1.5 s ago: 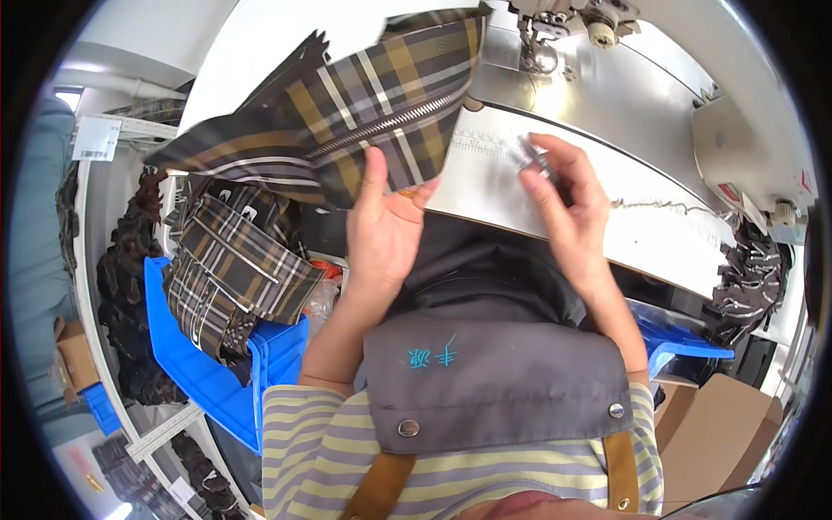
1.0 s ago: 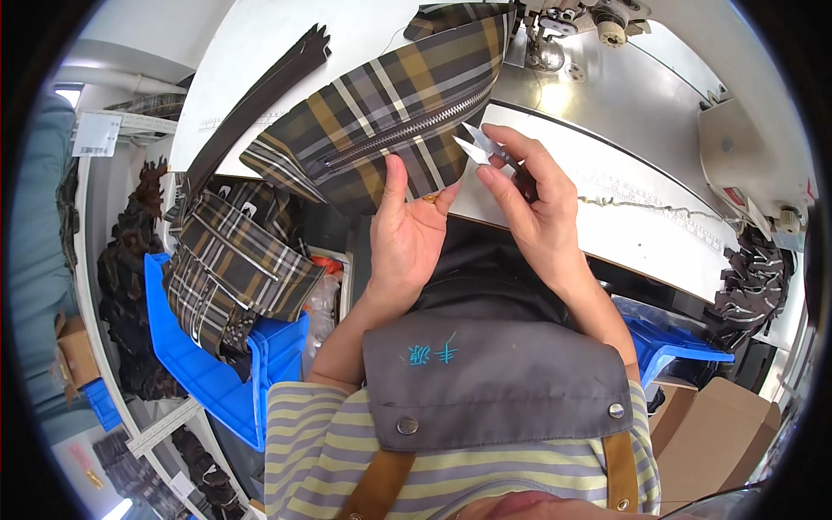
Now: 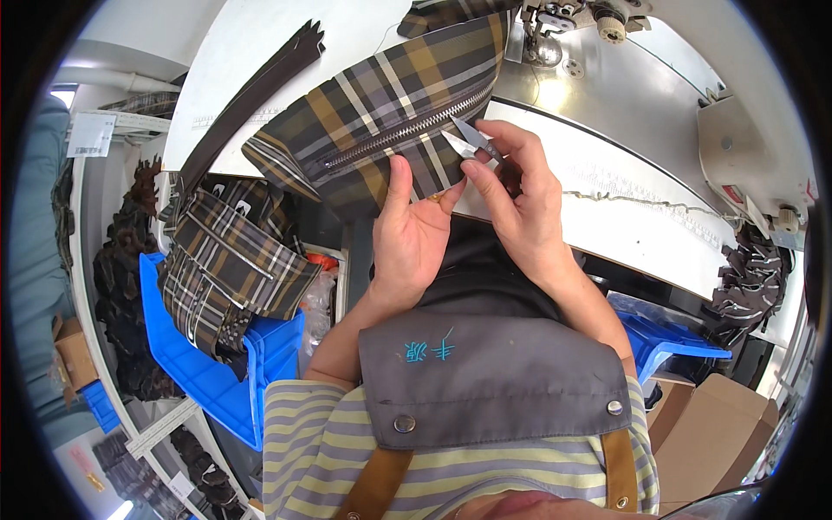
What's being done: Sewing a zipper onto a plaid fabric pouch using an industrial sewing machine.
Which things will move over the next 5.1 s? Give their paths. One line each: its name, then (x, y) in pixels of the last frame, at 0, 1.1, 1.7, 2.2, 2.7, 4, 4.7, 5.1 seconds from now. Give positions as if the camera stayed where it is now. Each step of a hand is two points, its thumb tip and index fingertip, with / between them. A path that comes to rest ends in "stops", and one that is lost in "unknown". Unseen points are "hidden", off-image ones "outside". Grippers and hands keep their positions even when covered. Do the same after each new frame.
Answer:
plaid pouch panel with zipper and dark lining: (387, 120) (396, 118) (392, 119) (457, 134) (505, 93) (534, 113) stops
metal thread snips: (477, 144) (473, 143) (641, 153) (653, 177) stops
left hand: (388, 157)/(423, 119) (399, 151)/(437, 122) (386, 160)/(410, 140) (439, 226)/(466, 197) (477, 160)/(505, 114) (495, 96)/(530, 79) (494, 95)/(531, 75) (494, 89)/(529, 75)
right hand: (468, 167)/(478, 124) (460, 158)/(482, 131) (630, 150)/(643, 136) (519, 134)/(502, 104) (573, 93)/(555, 67) (578, 105)/(576, 101) (588, 78)/(584, 72) (580, 83)/(571, 82)

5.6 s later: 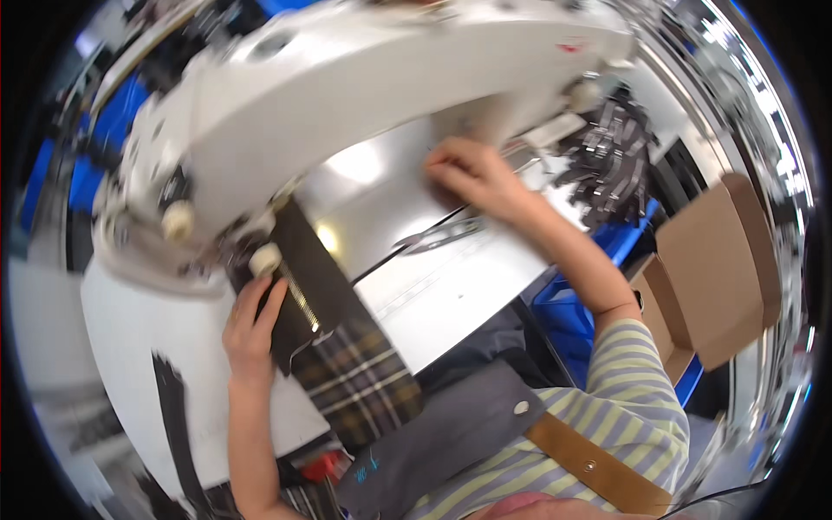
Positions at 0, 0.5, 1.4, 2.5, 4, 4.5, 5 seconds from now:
plaid pouch panel with zipper and dark lining: (316, 318) (298, 309) (310, 310) (312, 299) stops
right hand: (440, 171)/(440, 168) (568, 117)/(589, 94) (586, 104)/(596, 83) (637, 1)/(626, 4) (640, 9)/(630, 11) (647, 21)/(635, 19) (333, 259)/(315, 230)

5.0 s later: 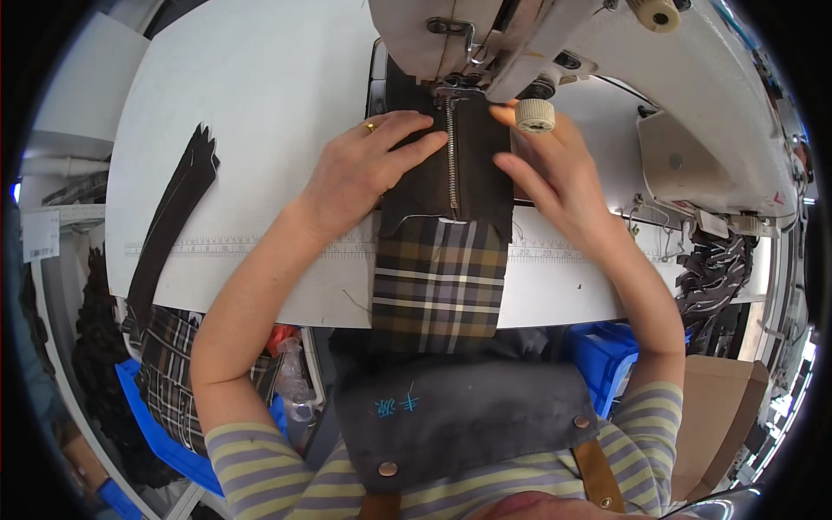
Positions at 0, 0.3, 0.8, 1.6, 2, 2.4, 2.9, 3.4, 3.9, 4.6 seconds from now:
right hand: (502, 163)/(507, 125) (461, 139)/(471, 114) (491, 116)/(498, 102) (513, 119)/(509, 100) (526, 107)/(523, 95) (464, 145)/(469, 117) (799, 223)/(789, 209) (797, 190)/(791, 183) (797, 194)/(790, 187) (800, 208)/(793, 197)

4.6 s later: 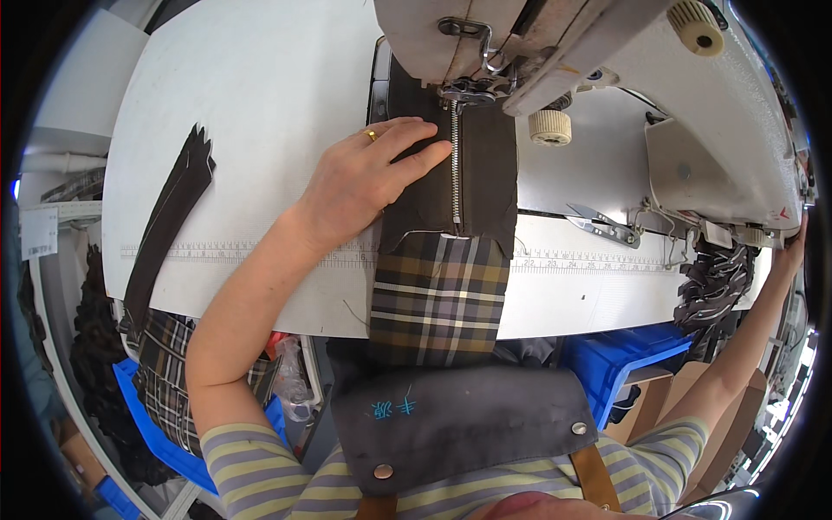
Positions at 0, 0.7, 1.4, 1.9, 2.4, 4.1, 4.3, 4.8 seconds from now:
plaid pouch panel with zipper and dark lining: (452, 187) (452, 186) (451, 187) (452, 185) (450, 179) (446, 169) stops
left hand: (404, 166)/(443, 144) (401, 165)/(445, 143) (407, 176)/(444, 140) (405, 174)/(446, 139) (405, 166)/(444, 133) (396, 148)/(443, 125) (400, 153)/(444, 132) (403, 155)/(442, 133)
right hand: (802, 217)/(796, 206) (779, 228)/(787, 203) (469, 174)/(482, 121) (466, 169)/(480, 117) (466, 163)/(479, 112) unknown

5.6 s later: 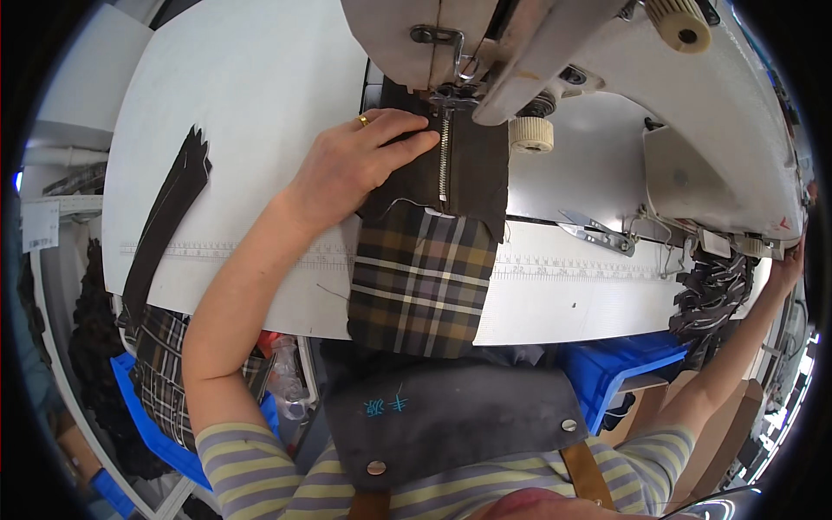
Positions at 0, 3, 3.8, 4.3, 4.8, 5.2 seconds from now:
plaid pouch panel with zipper and dark lining: (437, 166) (438, 158) (366, 195) (333, 229) (343, 233) (342, 235)
metal thread snips: (599, 234) (599, 234) (599, 234) (599, 234) (617, 225) (406, 242)
left hand: (391, 156)/(430, 136) (384, 141)/(425, 120) (336, 248)/(354, 222) (319, 307)/(329, 281) (323, 299)/(335, 280) (323, 299)/(335, 283)
right hand: (801, 238)/(796, 225) (793, 249)/(791, 239) (802, 217)/(800, 210) (776, 223)/(793, 205) (607, 230)/(602, 204) (410, 241)/(412, 212)

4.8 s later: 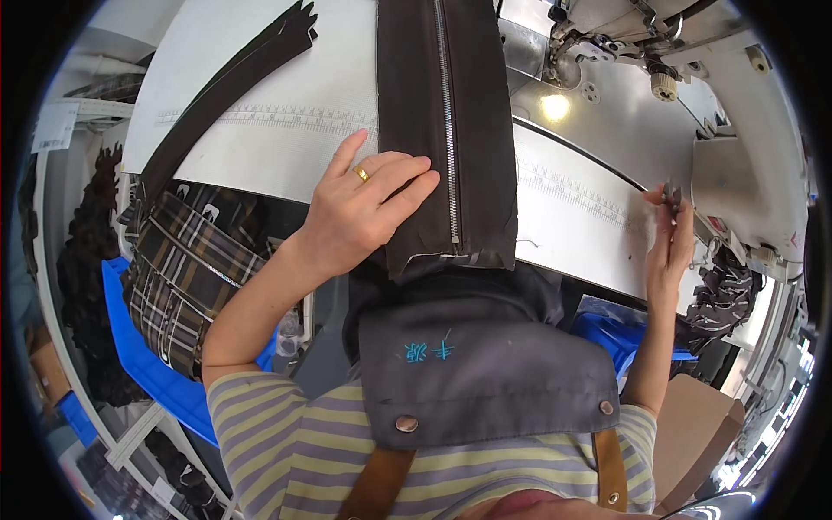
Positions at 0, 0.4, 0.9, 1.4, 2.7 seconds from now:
plaid pouch panel with zipper and dark lining: (447, 133) (448, 133) (447, 132) (447, 130) (311, 101)
metal thread snips: (672, 199) (520, 151) (479, 146) (483, 145) (490, 125)
left hand: (402, 197)/(426, 177) (404, 196)/(428, 178) (403, 198)/(429, 178) (403, 195)/(429, 176) (259, 164)/(286, 129)
right hand: (659, 205)/(658, 182) (517, 155)/(518, 133) (490, 159)/(487, 126) (491, 159)/(489, 126) (493, 141)/(498, 118)

